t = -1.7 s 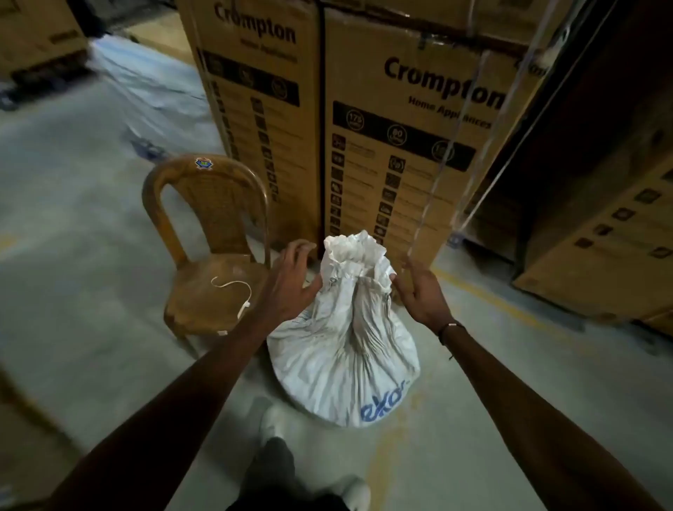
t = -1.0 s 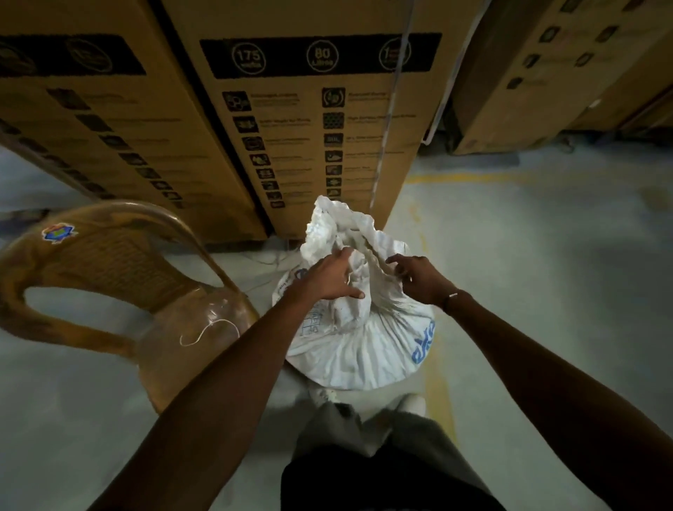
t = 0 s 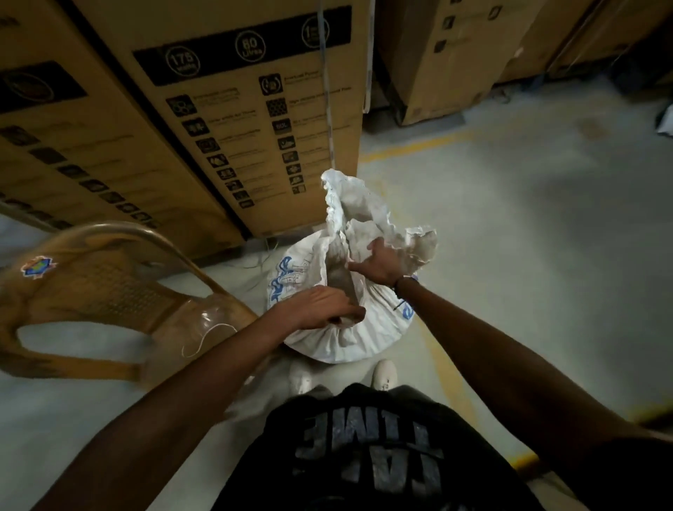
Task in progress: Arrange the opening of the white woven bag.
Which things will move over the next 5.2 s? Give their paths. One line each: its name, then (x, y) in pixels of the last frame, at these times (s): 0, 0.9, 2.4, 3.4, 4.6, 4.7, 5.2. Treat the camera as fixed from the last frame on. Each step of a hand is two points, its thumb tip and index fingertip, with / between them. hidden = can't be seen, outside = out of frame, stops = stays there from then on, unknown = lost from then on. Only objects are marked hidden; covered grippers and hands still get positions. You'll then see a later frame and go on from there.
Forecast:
white woven bag with blue print: (347, 276) (344, 272) (370, 280) (363, 270) (343, 263) stops
left hand: (337, 316)/(358, 312) (350, 348)/(371, 275) (392, 264)/(402, 255) (392, 258)/(390, 254) (374, 234)/(375, 231) (373, 234)/(377, 230) (349, 234)/(341, 194)
right hand: (351, 267)/(375, 251) (409, 334)/(407, 327) (437, 269)/(425, 271) (387, 272)/(398, 259) (379, 247)/(386, 239) (380, 242)/(390, 240) (367, 247)/(386, 240)

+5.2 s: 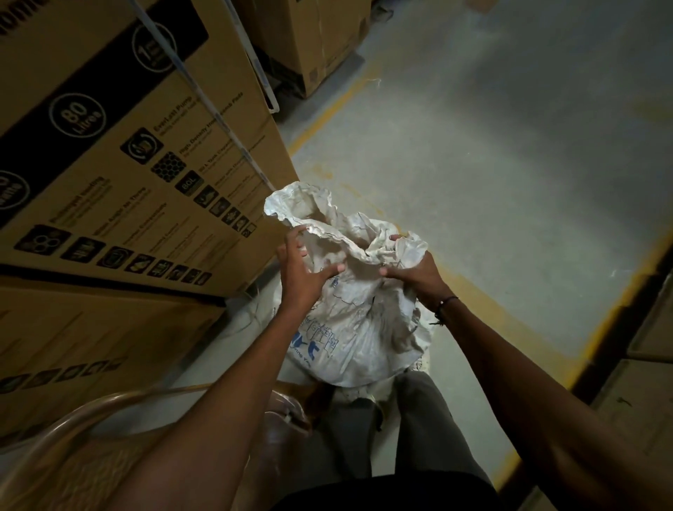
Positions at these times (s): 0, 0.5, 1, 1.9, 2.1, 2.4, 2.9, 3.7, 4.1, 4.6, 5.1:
white woven bag with blue print: (352, 295) (350, 283) (351, 285) (357, 291) (355, 292) (355, 295) (354, 297) (340, 305) (337, 301) (346, 293) (349, 294)
left hand: (347, 267)/(309, 227) (334, 241)/(275, 207) (338, 242)/(300, 206) (357, 219)/(345, 224) (372, 255)/(352, 226) (381, 265)/(364, 231) (382, 249)/(358, 224) (360, 225)/(369, 233) (331, 253)/(326, 232) (360, 261)/(344, 244) (346, 241)/(325, 253)
right hand: (376, 271)/(388, 247) (383, 256)/(386, 238) (381, 234)/(385, 228) (368, 237)/(373, 226) (361, 238)/(366, 229) (392, 191)/(365, 201) (375, 191)/(368, 203) (326, 268)/(347, 227) (342, 241)/(345, 228) (325, 248)/(315, 233) (344, 297)/(335, 260)

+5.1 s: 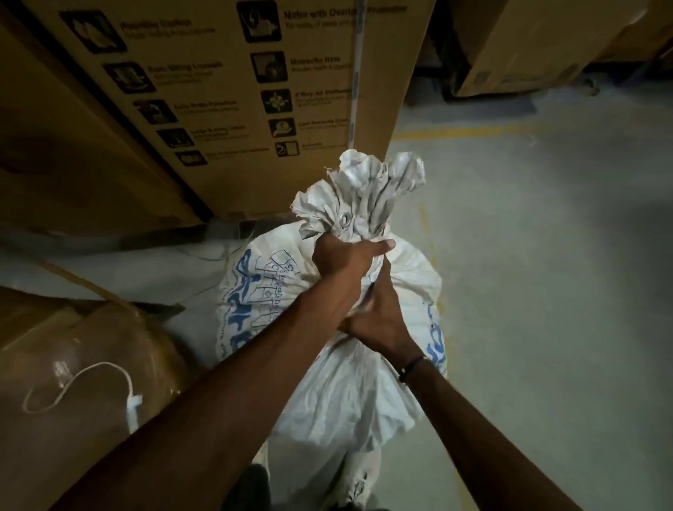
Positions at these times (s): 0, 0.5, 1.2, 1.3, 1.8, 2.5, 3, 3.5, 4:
white woven bag with blue print: (336, 316) (329, 328) (338, 337) (332, 330) (326, 338) (335, 333) (339, 333) (326, 346) (322, 338)
left hand: (391, 243)/(350, 239) (333, 301)/(326, 248) (372, 309)/(346, 275) (374, 307)/(346, 272) (338, 296)/(336, 292) (354, 331)/(359, 278) (364, 309)/(357, 284) (340, 313)/(343, 305) (336, 296)/(333, 285)
right hand: (327, 315)/(356, 256) (332, 274)/(344, 254) (365, 281)/(394, 270) (356, 312)/(389, 285) (314, 288)/(346, 263) (328, 296)/(337, 274) (352, 292)/(355, 279) (308, 315)/(342, 268) (321, 290)/(330, 273)

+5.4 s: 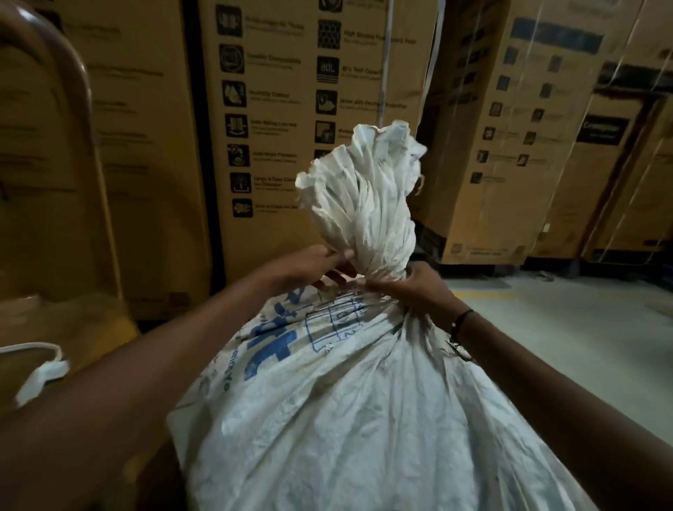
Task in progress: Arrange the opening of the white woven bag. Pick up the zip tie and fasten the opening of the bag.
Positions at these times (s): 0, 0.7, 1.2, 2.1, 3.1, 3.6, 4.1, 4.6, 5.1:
white woven bag with blue print: (363, 369) (322, 350) (322, 350) (322, 350) (390, 372) (390, 375) (374, 385) (382, 396) (372, 400)
white zip tie with tag: (44, 349) (44, 349) (66, 327) (434, 229) (438, 265) (435, 293) (426, 287) (417, 281) (404, 283)
left hand: (349, 253)/(353, 276) (42, 287)/(50, 299) outside/(15, 319) (354, 212)/(358, 226) (417, 268)/(378, 237) (402, 278)/(380, 236) (358, 280)/(347, 260) (305, 281)/(327, 288) (373, 309)/(378, 303)
right hand: (361, 284)/(374, 273) (56, 333)/(82, 322) (69, 343)/(76, 318) (483, 255)/(467, 247) (454, 283)/(439, 288) (418, 273)/(410, 276) (398, 266)/(409, 295) (411, 281)/(435, 296) (399, 282)/(412, 301)

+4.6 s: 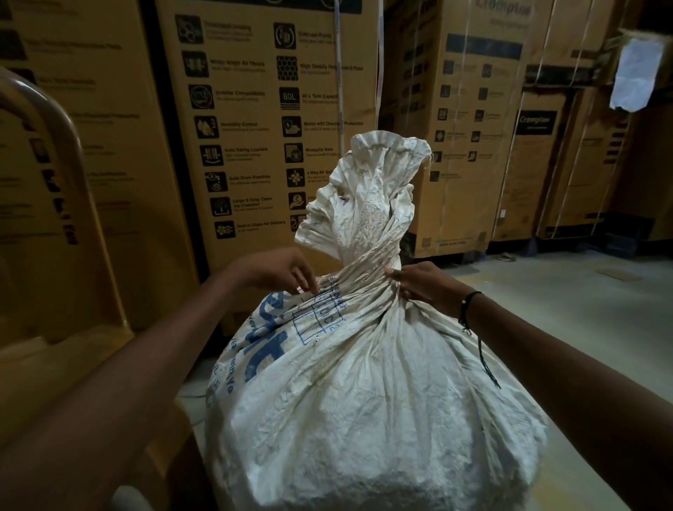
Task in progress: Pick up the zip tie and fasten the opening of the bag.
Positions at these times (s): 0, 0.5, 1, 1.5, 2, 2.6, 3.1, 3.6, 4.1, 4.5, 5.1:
white woven bag with blue print: (373, 369) (366, 372) (376, 375) stops
white zip tie with tag: (392, 274) (381, 279) (398, 285) (403, 291) (407, 292) (402, 289) (397, 283) (398, 283) (386, 284) (376, 282) (358, 281)
left hand: (294, 286)/(314, 289) (356, 300)/(360, 294) (388, 288)/(381, 286) (389, 286)/(387, 285) (390, 288)/(384, 292) (394, 290)/(390, 291) (384, 287)/(392, 273) (407, 296)/(389, 289) (383, 286)/(371, 277) (366, 282)/(352, 282) (365, 283)/(356, 285)
right hand: (385, 273)/(406, 283) (376, 276)/(388, 290) (403, 284)/(390, 285) (409, 292)/(392, 287) (409, 288)/(395, 283) (408, 288)/(398, 284) (406, 288)/(403, 285) (404, 285)/(406, 287) (412, 283)/(412, 286) (422, 283)/(422, 287) (387, 296)/(375, 282)

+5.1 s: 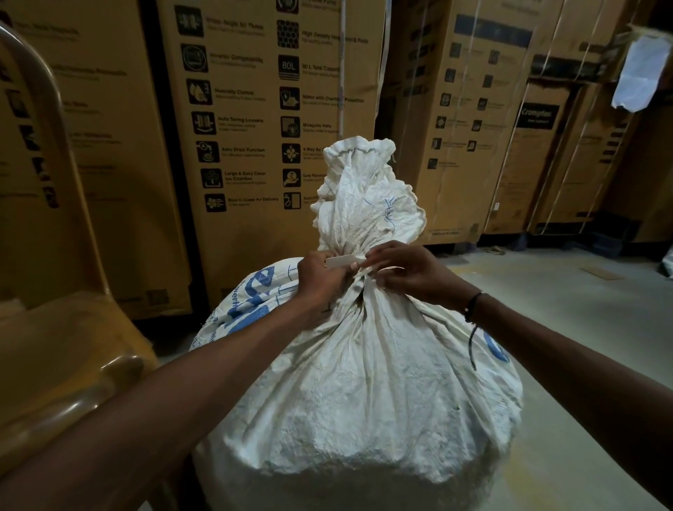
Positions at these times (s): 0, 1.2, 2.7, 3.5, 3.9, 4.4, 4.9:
white woven bag with blue print: (363, 358) (367, 362) (361, 364) (358, 365) (359, 367) (359, 365) (356, 372)
white zip tie with tag: (349, 261) (354, 266) (350, 267) (351, 269) (354, 270) (359, 272) (364, 274)
left hand: (356, 263)/(347, 265) (351, 265)/(338, 266) (353, 266)/(347, 266) (360, 267)/(354, 262) (340, 267)/(351, 269) (359, 273)/(351, 263) (352, 273)/(360, 266)
right hand: (377, 277)/(366, 263) (370, 275)/(375, 289) (355, 270)/(369, 268) (357, 274)/(356, 260) (359, 274)/(363, 263) (375, 278)/(363, 264) (372, 277)/(367, 266)

